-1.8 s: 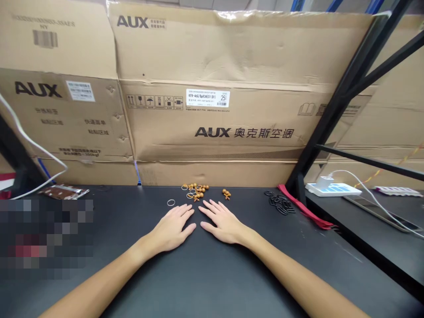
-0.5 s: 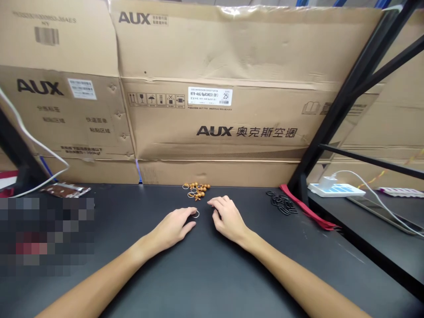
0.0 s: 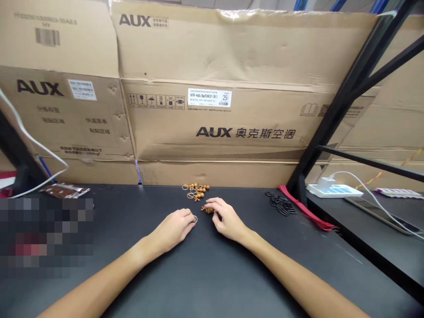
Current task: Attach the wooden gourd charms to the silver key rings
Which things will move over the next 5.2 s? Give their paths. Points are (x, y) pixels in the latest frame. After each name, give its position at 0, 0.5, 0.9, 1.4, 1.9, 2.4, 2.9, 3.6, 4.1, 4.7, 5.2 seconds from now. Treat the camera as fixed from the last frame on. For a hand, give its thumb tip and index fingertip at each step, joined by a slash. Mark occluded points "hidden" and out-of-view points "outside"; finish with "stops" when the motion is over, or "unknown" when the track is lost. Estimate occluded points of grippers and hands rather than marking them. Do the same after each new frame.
wooden gourd charm: (208, 210) (206, 211) (207, 218) (206, 220) (203, 223) (202, 224) (205, 226) (207, 224) (205, 220) stops
left hand: (195, 222)/(197, 225) (193, 219)/(192, 226) (189, 219)/(190, 226) (189, 217)/(190, 224) (194, 213)/(193, 222) (195, 213)/(194, 223) (196, 214)/(194, 224) (199, 231)/(192, 229) (192, 221)/(193, 228) (197, 225)/(194, 229) (193, 219)/(194, 224)
right hand: (217, 214)/(204, 209) (212, 215)/(207, 213) (212, 220)/(207, 219) (208, 215)/(206, 220) (202, 212)/(204, 218) (202, 213)/(204, 219) (200, 213)/(203, 219) (205, 230)/(205, 224) (203, 223)/(203, 223) (204, 221)/(203, 221) (203, 220)/(202, 221)

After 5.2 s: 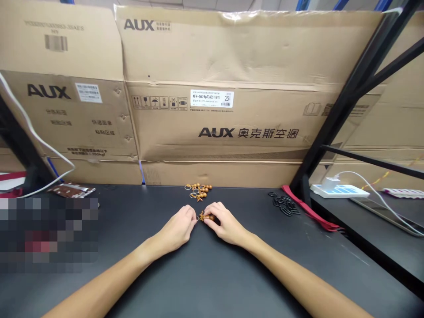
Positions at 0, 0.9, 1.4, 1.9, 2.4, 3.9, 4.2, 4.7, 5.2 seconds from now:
left hand: (196, 218)/(197, 224) (196, 213)/(195, 220) (198, 222)/(198, 229) (201, 230)/(198, 231) (196, 222)/(196, 227) stops

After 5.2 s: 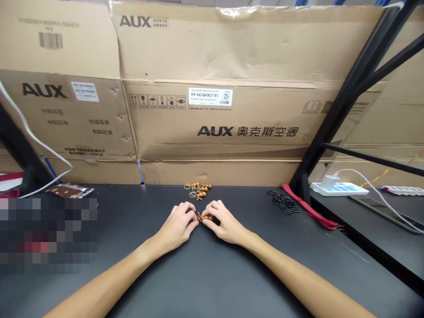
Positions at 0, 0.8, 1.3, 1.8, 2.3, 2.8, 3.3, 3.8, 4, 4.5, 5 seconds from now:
silver key ring: (197, 218) (198, 218) (195, 201) (195, 201) (195, 201) (195, 201) (195, 201) (195, 200) (198, 205) (201, 214) (200, 216)
wooden gourd charm: (206, 216) (207, 213) (202, 199) (202, 199) (202, 199) (202, 199) (202, 199) (202, 199) (204, 206) (210, 213) (209, 216)
left hand: (197, 221)/(195, 225) (197, 221)/(196, 224) (197, 221)/(197, 207) stops
right hand: (205, 220)/(202, 219) (208, 214)/(207, 210) (204, 223)/(203, 208) (206, 223)/(202, 207) (207, 229)/(203, 208) unknown

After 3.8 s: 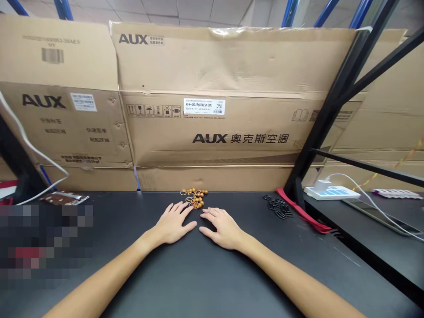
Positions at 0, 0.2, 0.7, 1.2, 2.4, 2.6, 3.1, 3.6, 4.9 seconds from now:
silver key ring: (191, 206) (194, 211) (197, 220) (195, 222) (196, 223) (196, 222) (196, 223) stops
wooden gourd charm: (198, 205) (200, 212) (206, 219) (204, 222) (206, 221) (206, 220) (205, 221) (203, 225) (203, 225)
left hand: (197, 223)/(195, 207) (195, 225)/(197, 213) (194, 224)/(197, 226) (197, 228)/(196, 230) stops
right hand: (202, 229)/(201, 217) (206, 223)/(204, 216) (209, 222)/(209, 221) (206, 224)/(206, 225) (208, 221)/(209, 223) (208, 222)/(208, 224) (208, 221)/(209, 223) (206, 226)/(203, 224) (205, 228)/(202, 226)

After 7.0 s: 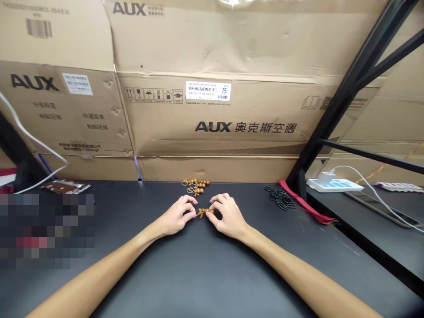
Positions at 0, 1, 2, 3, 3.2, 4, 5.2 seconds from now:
wooden gourd charm: (206, 211) (208, 216) (209, 209) (219, 203) (228, 199) stops
wooden gourd charm: (199, 191) (199, 191) (199, 191) (199, 194) (204, 204) (206, 216) (206, 216)
silver key ring: (190, 190) (190, 190) (190, 190) (191, 198) (199, 209) (201, 215) (201, 216)
left hand: (196, 212)/(194, 219) (197, 217)/(196, 222) (197, 217)/(195, 221) (192, 207)/(196, 203) (196, 216)/(201, 216) (201, 218)/(201, 223) (201, 221)/(201, 223)
right hand: (208, 213)/(211, 215) (205, 220)/(206, 219) (212, 209)/(212, 214) (221, 205)/(218, 203) (217, 208)/(211, 199) (208, 215)/(207, 217) (208, 214)/(208, 216)

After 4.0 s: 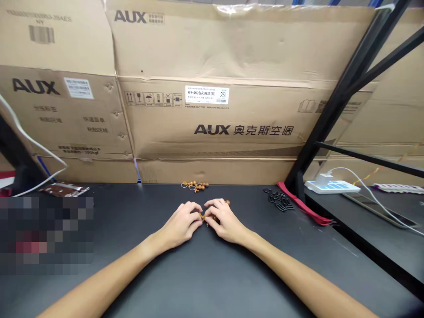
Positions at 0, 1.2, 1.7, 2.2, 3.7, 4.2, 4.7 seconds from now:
wooden gourd charm: (205, 218) (205, 218) (207, 219) (214, 208) (222, 196) stops
silver key ring: (200, 217) (201, 219) (202, 221) (198, 217) (178, 200) stops
wooden gourd charm with key ring: (199, 187) (199, 187) (199, 187) (199, 187) hidden (205, 217) (205, 219)
right hand: (208, 218)/(206, 219) (208, 216)/(208, 219) (208, 217)/(207, 219) (216, 207)/(215, 210) (216, 203)/(212, 195) (213, 219)/(200, 213) (206, 223)/(204, 222)

